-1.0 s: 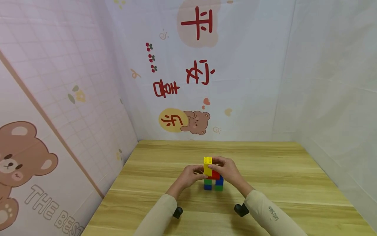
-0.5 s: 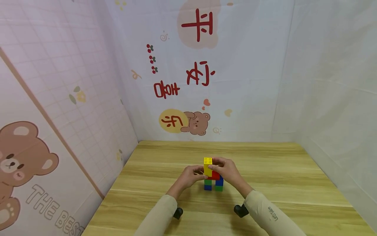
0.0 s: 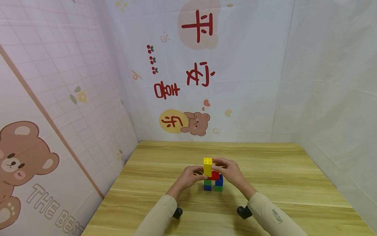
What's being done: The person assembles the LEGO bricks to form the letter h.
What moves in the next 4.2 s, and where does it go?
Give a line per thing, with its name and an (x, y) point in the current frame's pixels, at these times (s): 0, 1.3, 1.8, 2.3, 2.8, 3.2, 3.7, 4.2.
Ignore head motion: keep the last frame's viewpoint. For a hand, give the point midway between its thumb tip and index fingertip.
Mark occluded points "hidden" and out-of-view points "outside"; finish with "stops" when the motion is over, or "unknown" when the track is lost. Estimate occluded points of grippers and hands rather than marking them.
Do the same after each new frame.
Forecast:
right hand: (213, 165) (221, 179) (221, 180) (221, 180) (221, 179) (221, 181) (221, 184) (221, 187)

